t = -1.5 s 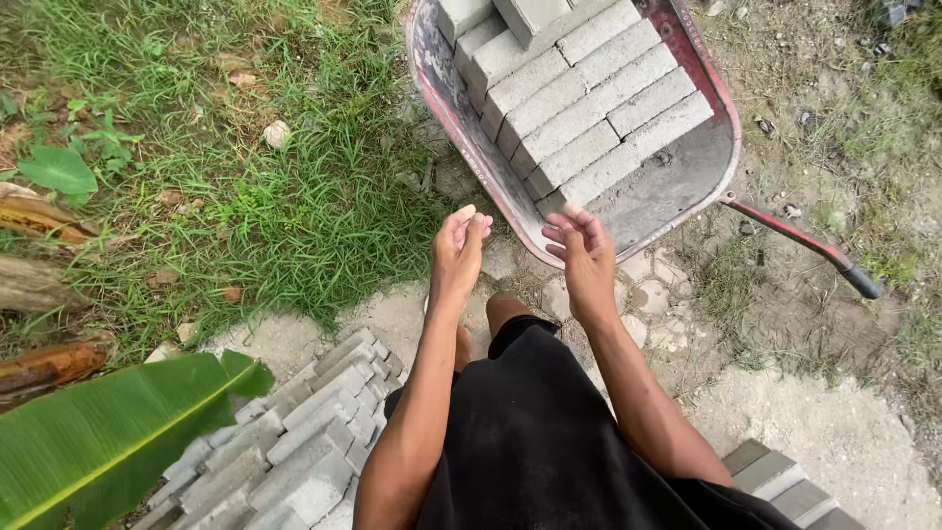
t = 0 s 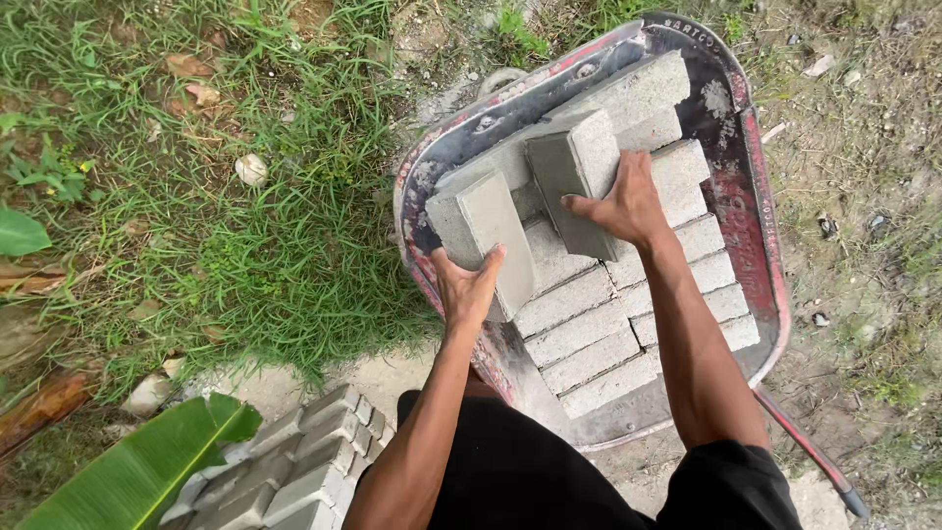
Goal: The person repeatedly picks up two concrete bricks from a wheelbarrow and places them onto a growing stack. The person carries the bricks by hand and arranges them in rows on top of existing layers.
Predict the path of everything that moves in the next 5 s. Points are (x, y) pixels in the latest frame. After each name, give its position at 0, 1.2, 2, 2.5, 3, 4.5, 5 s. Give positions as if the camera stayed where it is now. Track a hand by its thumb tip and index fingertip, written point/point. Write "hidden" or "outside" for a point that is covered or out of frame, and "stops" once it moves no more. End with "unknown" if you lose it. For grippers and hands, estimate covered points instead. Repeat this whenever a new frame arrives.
gray concrete brick: (483, 243) outside outside outside outside stops
gray concrete brick: (577, 180) outside outside outside outside hidden hidden
left hand: (498, 247)/(446, 250) outside outside outside outside outside outside
right hand: (573, 205)/(612, 157) outside outside outside outside outside outside

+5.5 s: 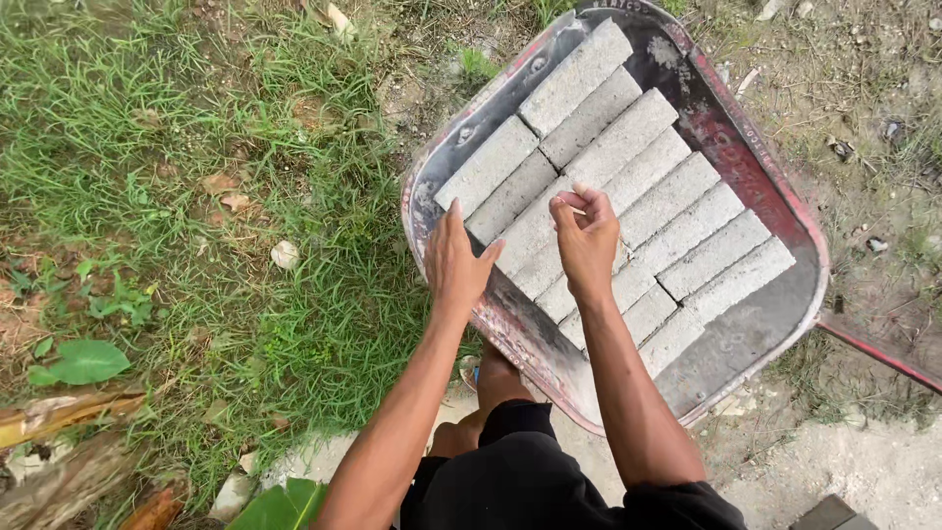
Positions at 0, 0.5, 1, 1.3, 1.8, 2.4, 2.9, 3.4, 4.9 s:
gray concrete brick: (486, 165) (492, 174) (429, 208) (321, 376) outside outside outside outside outside
gray concrete brick: (575, 78) (572, 72) (534, 114) (370, 340) outside outside outside outside hidden
left hand: (501, 243)/(456, 202) (504, 196)/(472, 150) (440, 239)/(398, 221) (349, 406)/(291, 422) outside outside outside outside outside
right hand: (554, 202)/(573, 187) (542, 80)/(597, 102) (528, 135)/(552, 134) (378, 364)/(390, 324) outside outside outside outside outside

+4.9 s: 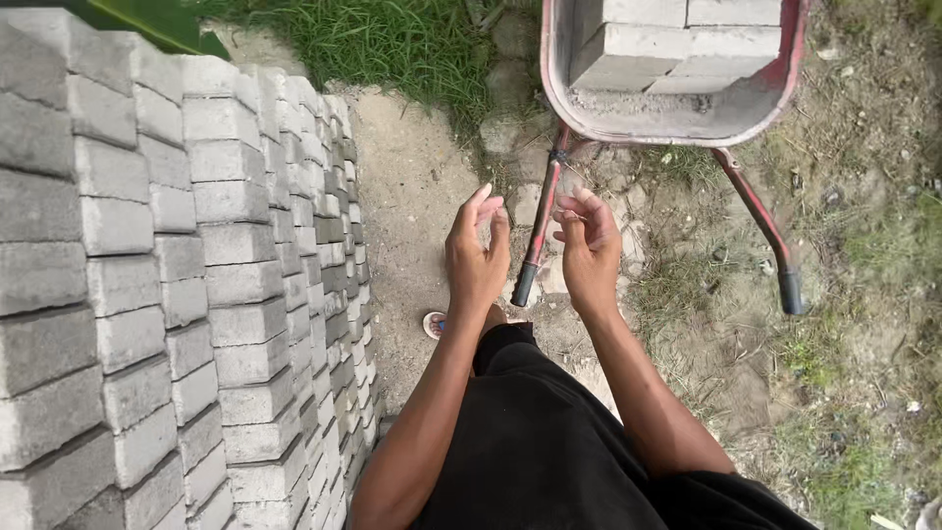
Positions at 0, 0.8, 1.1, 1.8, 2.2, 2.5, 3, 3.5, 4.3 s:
gray concrete brick: (645, 44) (645, 44) (645, 44) (628, 55) (616, 53) (521, 196) (232, 517) outside outside
gray concrete brick: (733, 44) (733, 44) (733, 44) (698, 44) (698, 29) (606, 114) (308, 442) outside outside
left hand: (499, 212)/(488, 185) (650, 48)/(607, 55) (602, 29)/(565, 49) (621, 76)/(618, 34) (631, 70)/(596, 48) (557, 186)/(514, 218) outside outside outside
right hand: (568, 214)/(575, 190) (740, 56)/(749, 43) (739, 25)/(760, 24) (704, 71)/(714, 30) (710, 47)/(724, 16) (609, 132)/(617, 97) (298, 459)/(295, 393) outside outside

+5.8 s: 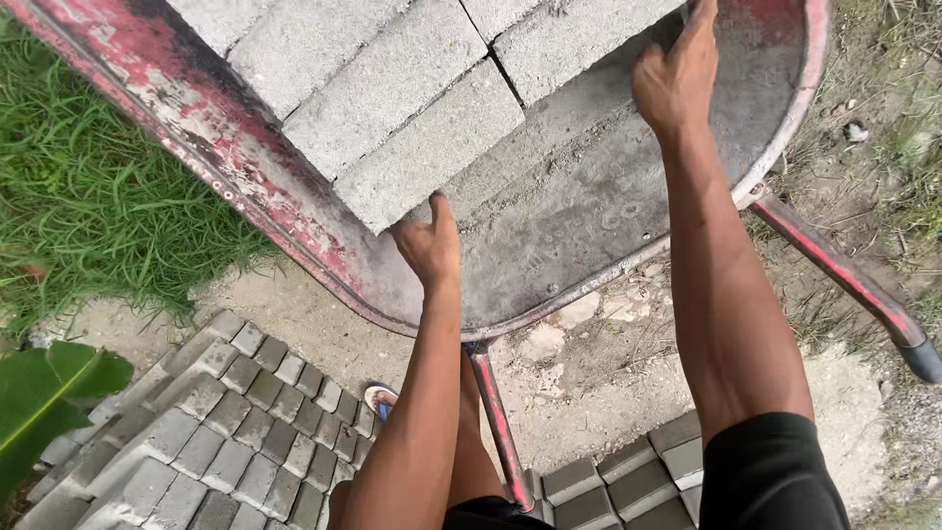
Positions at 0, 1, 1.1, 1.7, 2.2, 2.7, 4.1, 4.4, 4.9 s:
gray concrete brick: (486, 174) (483, 200) (449, 247) outside outside outside stops
gray concrete brick: (596, 106) (599, 122) (580, 171) outside outside outside hidden hidden hidden
left hand: (435, 197)/(443, 220) (483, 243)/(451, 185) (460, 306)/(407, 253) outside outside outside outside outside outside
right hand: (661, 55)/outside (617, 137)/(591, 94) (614, 228)/(608, 145) outside outside outside outside outside/(198, 518) outside

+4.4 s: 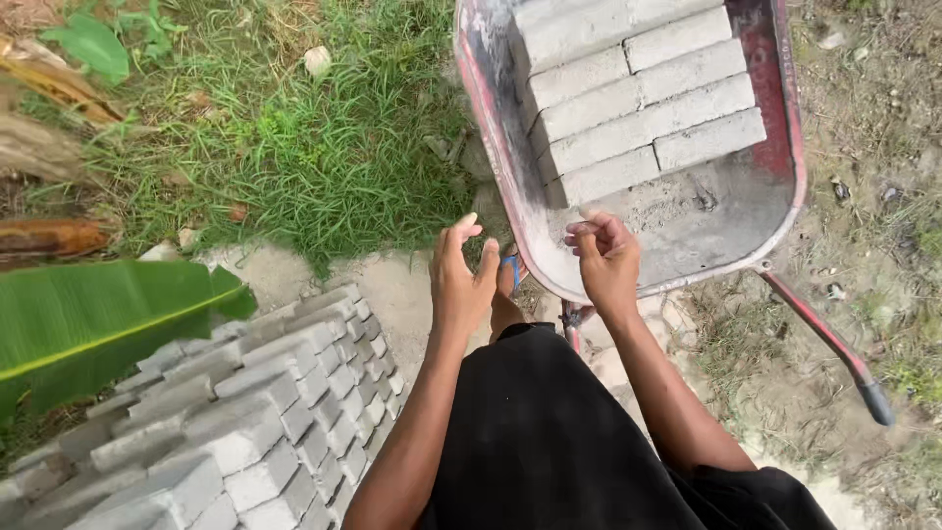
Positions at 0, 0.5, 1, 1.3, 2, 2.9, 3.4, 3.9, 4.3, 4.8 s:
left hand: (491, 245)/(476, 219) outside/(538, 2) (572, 6)/outside (572, 12)/outside outside outside outside outside outside (222, 381)/(199, 370)
right hand: (581, 227)/(579, 217) (631, 11)/outside outside outside outside outside/(105, 491) outside outside outside (291, 304)/(280, 287)

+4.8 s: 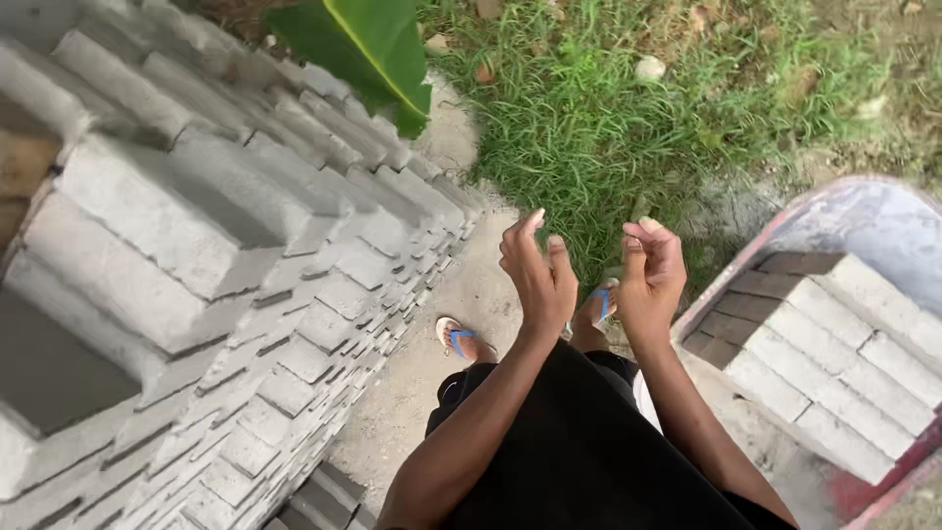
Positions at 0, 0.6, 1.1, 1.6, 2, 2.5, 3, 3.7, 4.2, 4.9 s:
gray concrete brick: (882, 258) (882, 258) (837, 266) (747, 166) (414, 228) outside (11, 427) (11, 427) hidden hidden
gray concrete brick: outside outside (924, 321) (897, 218) (574, 200) (114, 310) outside (87, 359) hidden hidden
gray concrete brick: hidden (848, 281) (848, 281) (848, 281) (848, 281) (848, 281) (848, 281) (848, 281) (848, 281) (813, 274)
gray concrete brick: hidden outside outside outside outside outside outside outside outside (904, 317)
left hand: (549, 237)/(540, 211) (852, 295)/(886, 247) (815, 286)/(850, 247) (754, 202)/(720, 156) (482, 267)/(396, 282) outside outside (344, 320)/(322, 306) (780, 286)/(789, 264) (829, 286)/(809, 258)
right hand: (632, 242)/(642, 225) (930, 329)/outside (924, 332)/(921, 296) (904, 263)/outside (586, 229)/(588, 179) (80, 349)/(125, 259) outside (376, 223)/(368, 209) (822, 318)/(846, 306) (881, 288)/(872, 304)

